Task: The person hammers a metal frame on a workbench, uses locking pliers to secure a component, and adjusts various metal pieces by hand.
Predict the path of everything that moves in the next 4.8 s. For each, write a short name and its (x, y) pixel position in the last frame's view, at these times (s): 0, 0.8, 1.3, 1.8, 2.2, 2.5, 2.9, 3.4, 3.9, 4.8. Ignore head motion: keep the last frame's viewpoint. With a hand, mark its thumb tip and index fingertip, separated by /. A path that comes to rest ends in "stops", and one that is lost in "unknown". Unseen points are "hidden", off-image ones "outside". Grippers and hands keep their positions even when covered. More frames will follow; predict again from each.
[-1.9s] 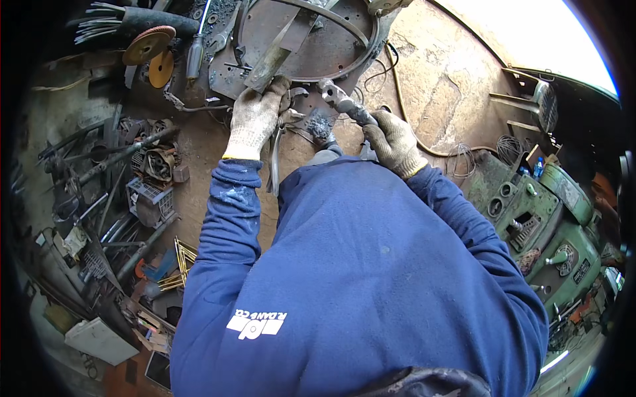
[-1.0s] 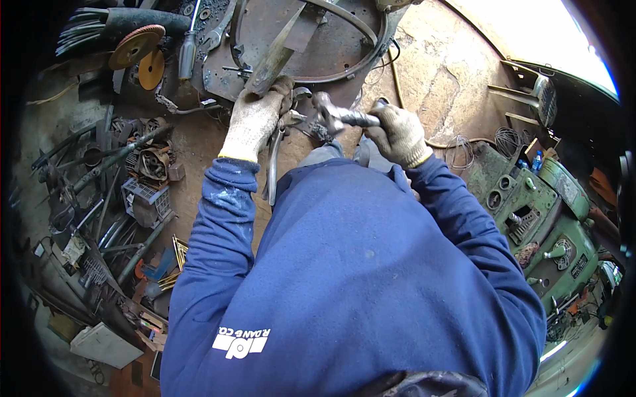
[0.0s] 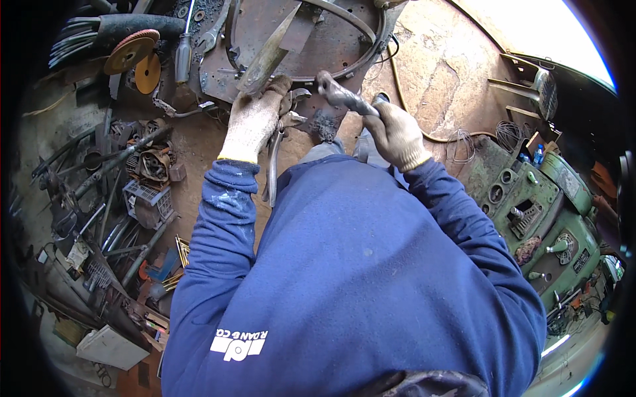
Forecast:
ball-peen hammer with metal handle: (360, 106) (358, 106) (378, 109) (390, 112) (393, 109) (397, 115) (393, 116) (381, 108) (387, 121) (211, 73)
silver locking pliers: (276, 142) (277, 137) (279, 134) (254, 168) (269, 149) (274, 145) (287, 134) (280, 153) (279, 162) (265, 164)
metal pipe with flat bracket: (278, 42) (280, 41) (285, 35) (293, 25) (300, 28) (304, 26) (302, 25) (298, 47) stops
left hand: (288, 75)/(289, 96) (288, 75)/(290, 89) (290, 76)/(293, 85) (246, 110)/(245, 109) (282, 87)/(280, 104) (285, 87)/(276, 102) (296, 86)/(271, 85) (288, 107)/(271, 117) (281, 118)/(274, 127) (259, 117)/(268, 116)
right hand: (364, 120)/(370, 115) (366, 125)/(374, 124) (384, 124)/(380, 132) (397, 129)/(390, 135) (399, 127)/(391, 131) (403, 132)/(395, 140) (397, 132)/(393, 143) (386, 125)/(377, 123) (367, 156)/(352, 126) (229, 104)/(230, 65)

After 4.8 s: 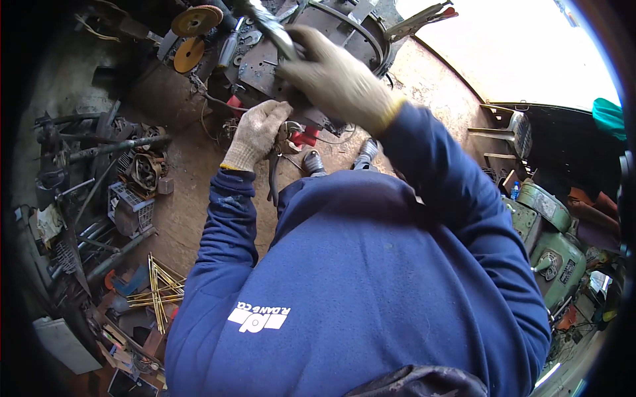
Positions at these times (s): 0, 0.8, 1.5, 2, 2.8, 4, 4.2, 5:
ball-peen hammer with metal handle: (281, 42) (247, 40) stops
silver locking pliers: (277, 154) (273, 142) (435, 114) (432, 105) (404, 104) (405, 104) (408, 105) (411, 78)
left hand: (285, 108)/(289, 113) (251, 86)/(273, 96) (440, 98)/(429, 92) (407, 105)/(401, 100) (396, 104)/(393, 110) (397, 106)/(399, 96) (399, 118)/(403, 94) (408, 87)/(407, 87)
right hand: (287, 68)/(290, 47) (316, 147)/(319, 102) (446, 133)/(429, 111) (452, 129)/(409, 108) (408, 108)/(391, 118) (398, 112)/(397, 125) (416, 118)/(423, 122) (468, 95)/(462, 92)

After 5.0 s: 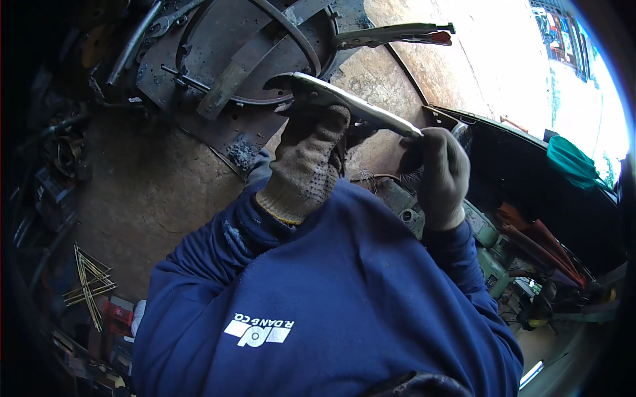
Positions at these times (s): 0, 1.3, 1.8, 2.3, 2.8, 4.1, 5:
silver locking pliers: (345, 105) (343, 122) (334, 134) (324, 133) (322, 134) (322, 134) (326, 138)
left hand: (337, 118)/(337, 111) (339, 107)/(349, 108) (336, 122)/(337, 127) (316, 101)/(337, 131) (326, 116)/(335, 129) (323, 117)/(335, 108) (339, 135)/(333, 110)
right hand: (415, 146)/(409, 136) (435, 146)/(369, 132) (360, 181)/(336, 172) (345, 165)/(324, 149) (343, 174)/(319, 162) (358, 175)/(370, 193) (336, 165)/(329, 155)

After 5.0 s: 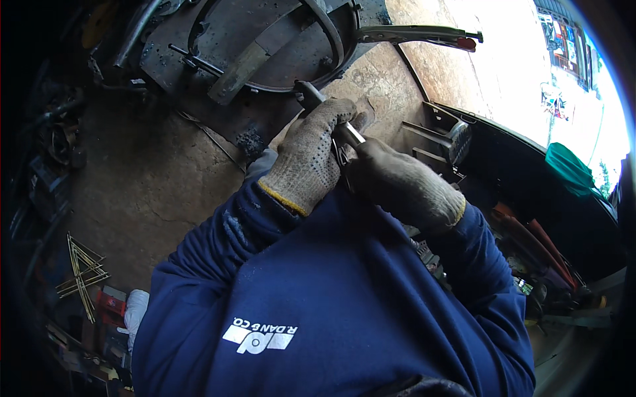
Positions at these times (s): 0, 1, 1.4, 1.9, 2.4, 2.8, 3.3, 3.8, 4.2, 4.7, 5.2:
left hand: (355, 129)/(348, 103) (337, 102)/(346, 112) (269, 142)/(257, 119) (269, 86)/(198, 42) (191, 67)/(161, 57) (199, 62)/(171, 63) (165, 84)/(127, 95) (268, 204)/(257, 208) (201, 143)/(168, 144) (197, 115)/(172, 105) (211, 103)/(177, 101)
right hand: (355, 161)/(344, 148) (353, 178)/(338, 142) (448, 106)/(395, 112) (395, 138)/(385, 131) (378, 148)/(375, 145) (380, 151)/(375, 156) (408, 132)/(406, 137) (387, 113)/(387, 108) (393, 75)/(390, 82) (391, 42)/(386, 48) outside

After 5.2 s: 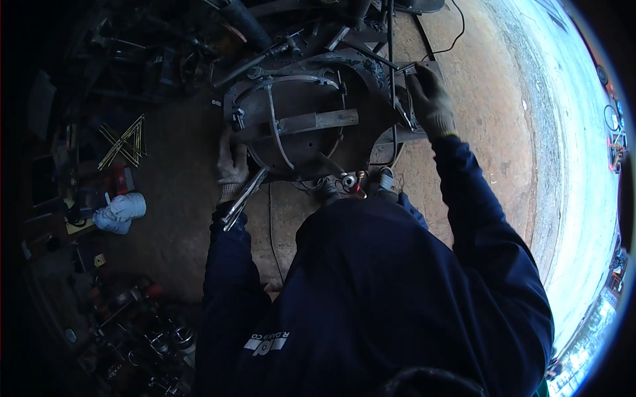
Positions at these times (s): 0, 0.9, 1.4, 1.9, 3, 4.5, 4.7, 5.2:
ball-peen hammer with metal handle: (250, 63) (242, 70) (311, 88) (445, 152) (385, 122) (381, 163) (373, 161) (369, 163)
left hand: (239, 145)/(227, 129) (242, 146)/(232, 133) (236, 146)/(225, 132) (232, 148)/(219, 131) (255, 141)/(245, 130) (264, 141)/(253, 131) stops
right hand: (408, 78)/(415, 69) (276, 57)/(275, 47) (370, 11)/(350, 2) (428, 132)/(408, 108) (371, 98)/(369, 87) (371, 167)/(385, 152) (363, 170)/(381, 154) (362, 169)/(381, 152)

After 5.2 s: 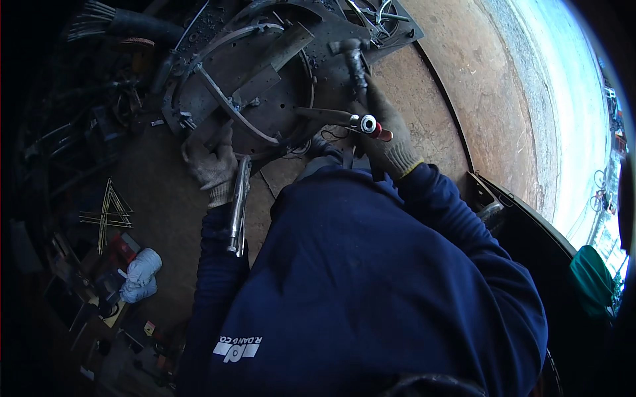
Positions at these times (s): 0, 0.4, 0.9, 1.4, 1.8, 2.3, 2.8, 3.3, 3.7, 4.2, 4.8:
ball-peen hammer with metal handle: (362, 93) (354, 99) (358, 100) (395, 93) (394, 96) (352, 104) (351, 101) (343, 102) (360, 92) (376, 86) (349, 107)
metal pipe with flat bracket: (254, 84) (254, 84) (249, 86) (245, 88) (241, 88) stops
right hand: (355, 104)/(364, 78) (352, 113)/(361, 81) (354, 116)/(356, 94) (374, 111)/(381, 91) (376, 110)/(384, 88) (346, 126)/(351, 96) (356, 118)/(364, 91) (345, 115)/(350, 88) (351, 112)/(357, 88) (368, 104)/(375, 80) (346, 123)/(349, 97)

